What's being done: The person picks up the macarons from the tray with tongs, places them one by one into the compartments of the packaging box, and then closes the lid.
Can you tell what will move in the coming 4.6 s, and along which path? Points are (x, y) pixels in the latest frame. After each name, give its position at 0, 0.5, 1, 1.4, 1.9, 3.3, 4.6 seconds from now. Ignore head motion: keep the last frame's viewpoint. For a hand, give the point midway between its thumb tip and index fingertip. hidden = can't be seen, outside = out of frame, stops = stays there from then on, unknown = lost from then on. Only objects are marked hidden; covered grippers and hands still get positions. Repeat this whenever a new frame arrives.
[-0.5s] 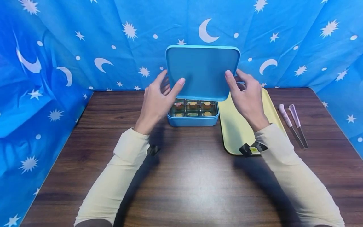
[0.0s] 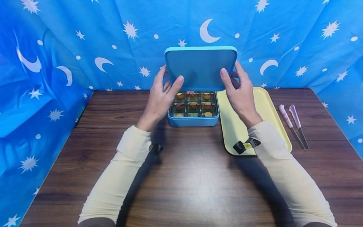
light blue box lid: (200, 69) (200, 75) (197, 82) (195, 86) (194, 93) (195, 97) hidden
left hand: (167, 72) (168, 79) (168, 89) (167, 89) (166, 99) (168, 107) unknown
right hand: (217, 66) (214, 76) (209, 83) (205, 89) (202, 99) (201, 105) unknown

